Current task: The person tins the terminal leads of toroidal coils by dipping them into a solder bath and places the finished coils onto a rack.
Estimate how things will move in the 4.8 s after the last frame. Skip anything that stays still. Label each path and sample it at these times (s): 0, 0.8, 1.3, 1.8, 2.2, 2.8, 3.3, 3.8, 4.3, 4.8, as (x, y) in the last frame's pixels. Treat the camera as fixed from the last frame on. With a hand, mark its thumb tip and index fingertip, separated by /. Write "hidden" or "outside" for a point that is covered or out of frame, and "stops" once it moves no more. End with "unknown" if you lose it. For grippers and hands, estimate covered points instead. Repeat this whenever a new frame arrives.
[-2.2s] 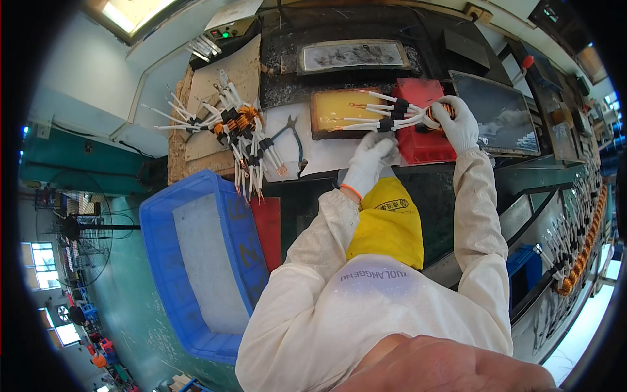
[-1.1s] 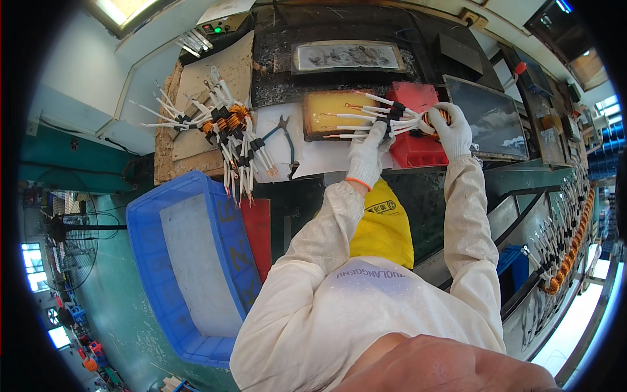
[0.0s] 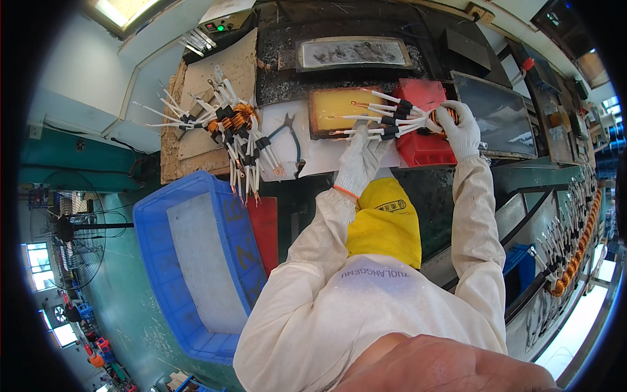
copper toroidal coil with white leads: (442, 120) (443, 120) (443, 120) (443, 120) (444, 117) (441, 119) (455, 118) (450, 95) (450, 97) (440, 108)
left hand: (363, 128)/(368, 119) (372, 121)/(382, 118) (375, 104)/(381, 111) (388, 130)/(397, 128) (404, 127)/(412, 121) (419, 120)/(422, 117) (430, 119)/(431, 113) (433, 113)/(430, 92) (436, 112)/(444, 98) (430, 120)/(440, 108)
right hand: (441, 110)/(445, 106) (442, 111)/(445, 106) (441, 112)/(444, 107) (440, 111)/(443, 106) (434, 144)/(441, 132) (487, 169)/(473, 159) (532, 156)/(522, 144) (550, 160)/(539, 145) (541, 168)/(530, 158) (530, 204)/(515, 186)

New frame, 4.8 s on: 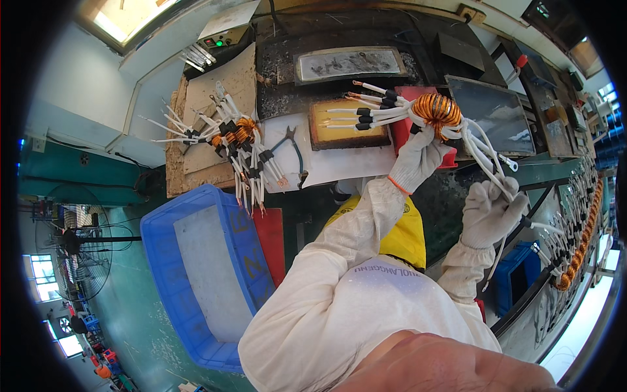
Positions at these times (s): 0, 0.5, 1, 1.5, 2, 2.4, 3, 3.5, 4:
copper toroidal coil with white leads: (435, 114) (429, 121) (422, 115) (419, 114) (420, 113) (442, 86) (429, 50) (414, 45) (406, 42)
left hand: (426, 126)/(436, 114) (421, 133)/(429, 126) (416, 126)/(423, 120) (410, 125)/(419, 118) (412, 124)/(421, 118) (428, 95)/(440, 90) (418, 52)/(426, 52) (402, 50)/(410, 48) (397, 48)/(404, 47)
right hand: (527, 201)/(511, 185) (508, 202)/(494, 190) (513, 178)/(496, 168) (509, 164)/(493, 156) (513, 165)/(497, 155) (553, 146)/(529, 128) (509, 56)/(496, 52) (484, 42)/(472, 38) (468, 37)/(456, 33)

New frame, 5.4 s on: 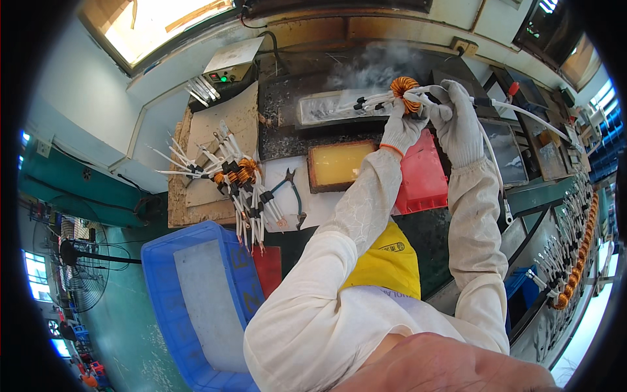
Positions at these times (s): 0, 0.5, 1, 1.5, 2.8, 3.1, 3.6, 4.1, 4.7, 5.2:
copper toroidal coil with white leads: (406, 93) (408, 95) (412, 96) (424, 98) (447, 159) (443, 159) stops
left hand: (395, 98)/(404, 94) (397, 98)/(405, 95) (400, 100)/(407, 96) (411, 100)/(420, 97) (438, 161)/(434, 147) stops
right hand: (456, 89)/(446, 85) (459, 92)/(448, 87) (464, 95)/(453, 90) (485, 105)/(474, 99) (479, 236)/(465, 231) (453, 242)/(439, 245) (467, 222)/(471, 215) (445, 245)/(447, 241) (429, 251)/(436, 238) (437, 247)/(436, 238)

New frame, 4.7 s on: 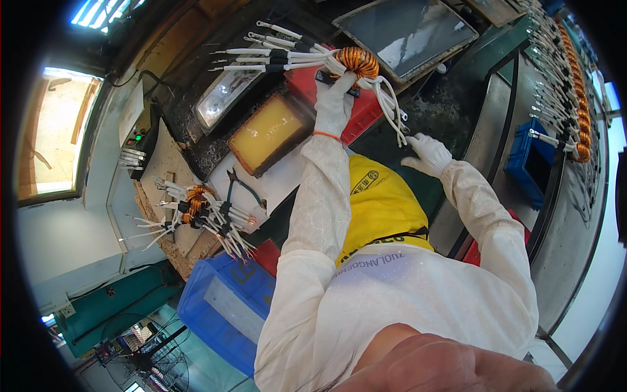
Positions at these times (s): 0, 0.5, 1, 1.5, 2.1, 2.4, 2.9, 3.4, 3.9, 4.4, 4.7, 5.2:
copper toroidal coil with white leads: (356, 64) (356, 64) (360, 63) (355, 61) (356, 75) (350, 69) (374, 59) (384, 75) (381, 74) (379, 73) (381, 70) (467, 81)
left hand: (348, 74)/(337, 61) (349, 73)/(338, 59) (350, 75)/(338, 58) (351, 75)/(337, 60) (357, 124)/(356, 106) (352, 120)/(353, 104) (351, 120)/(354, 102) (354, 120)/(355, 105) (350, 91)/(344, 65) (368, 72)/(375, 41) (359, 125)/(356, 98) (362, 128)/(357, 102)
right hand: (406, 160)/(407, 142) (414, 150)/(408, 140) (427, 133)/(427, 112) (350, 72)/(352, 44) (349, 86)/(356, 56) (345, 80)/(350, 51) (365, 70)/(374, 43) (375, 82)/(395, 60) (373, 80)/(392, 58) (372, 81)/(386, 55) (376, 79)/(391, 56) (464, 85)/(471, 64)

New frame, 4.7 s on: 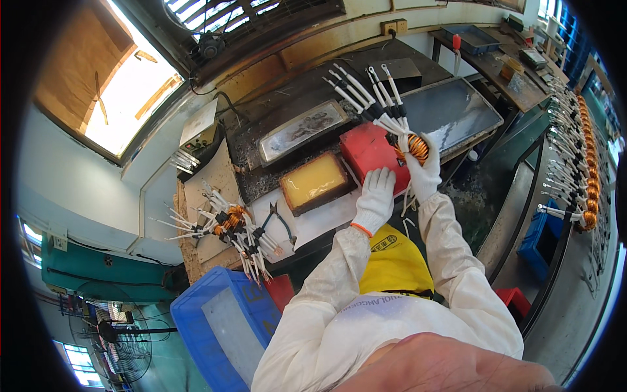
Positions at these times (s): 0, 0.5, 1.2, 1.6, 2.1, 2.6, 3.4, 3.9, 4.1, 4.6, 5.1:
copper toroidal coil with white leads: (415, 148) (481, 162) (484, 154) (512, 124) (568, 183) (576, 269) (583, 243) (589, 227) (584, 234) stops
left hand: (390, 191)/(392, 168) (392, 195)/(393, 172) (393, 197)/(392, 173) (387, 196)/(388, 173) (388, 193)/(390, 170) (387, 196)/(390, 172) (386, 198)/(389, 172) (384, 199)/(387, 172) (387, 198)/(389, 172) (386, 198)/(384, 179) (310, 230)/(308, 221)
right hand: (410, 155)/(425, 137) (481, 166)/(489, 148) (487, 155)/(490, 140) (507, 128)/(507, 106) (569, 178)/(569, 154) (578, 275)/(585, 262) (574, 245)/(592, 238) (577, 229)/(593, 227) (576, 245)/(581, 250) (553, 238)/(555, 233) (370, 235)/(362, 233)

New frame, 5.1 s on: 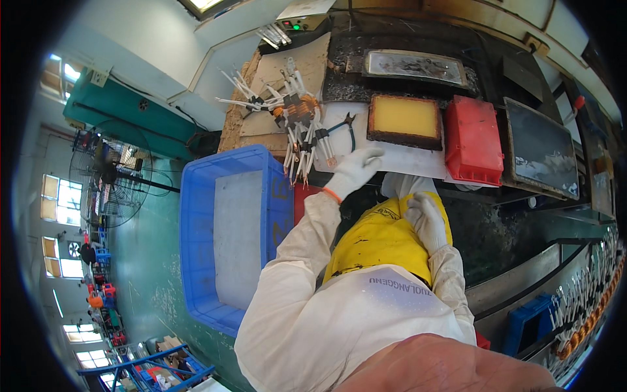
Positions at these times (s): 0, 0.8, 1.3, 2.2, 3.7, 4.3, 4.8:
copper toroidal coil with white leads: (305, 106) (304, 107) (304, 106) (302, 91) (429, 234) stops
left hand: (377, 161)/(379, 152) (328, 129)/(310, 128) (323, 126)/(310, 130) (319, 112)/(310, 118) (404, 232)/(407, 221) (406, 229)/(408, 223) (415, 224)/(416, 220)
right hand: (428, 202)/(421, 195) (427, 200)/(418, 194) (428, 199)/(417, 193) (427, 198)/(416, 193) (513, 219)/(512, 210) (489, 277)/(463, 277) (455, 237)/(461, 222)

